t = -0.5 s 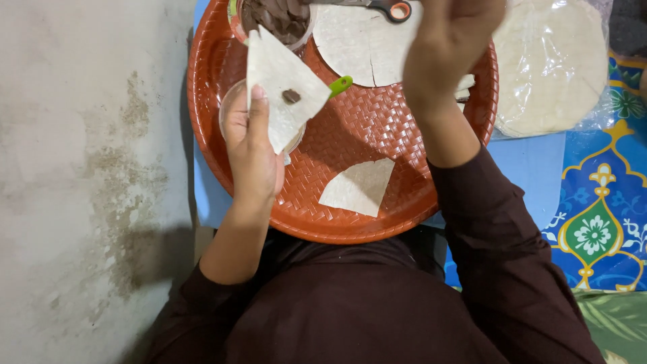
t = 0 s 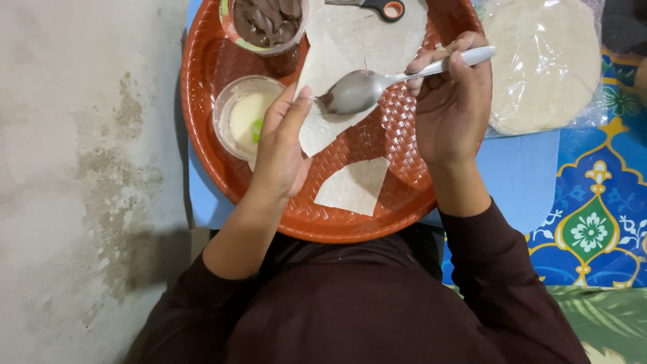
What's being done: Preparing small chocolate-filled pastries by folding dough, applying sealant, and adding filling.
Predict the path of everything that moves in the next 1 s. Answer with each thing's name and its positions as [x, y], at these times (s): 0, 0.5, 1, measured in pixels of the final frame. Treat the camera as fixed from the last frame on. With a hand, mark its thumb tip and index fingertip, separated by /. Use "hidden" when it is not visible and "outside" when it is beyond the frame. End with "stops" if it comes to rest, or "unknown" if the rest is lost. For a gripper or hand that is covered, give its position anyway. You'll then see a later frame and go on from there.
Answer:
left hand: [304, 97]/[318, 73] [319, 100]/[328, 77] [317, 96]/[327, 70]

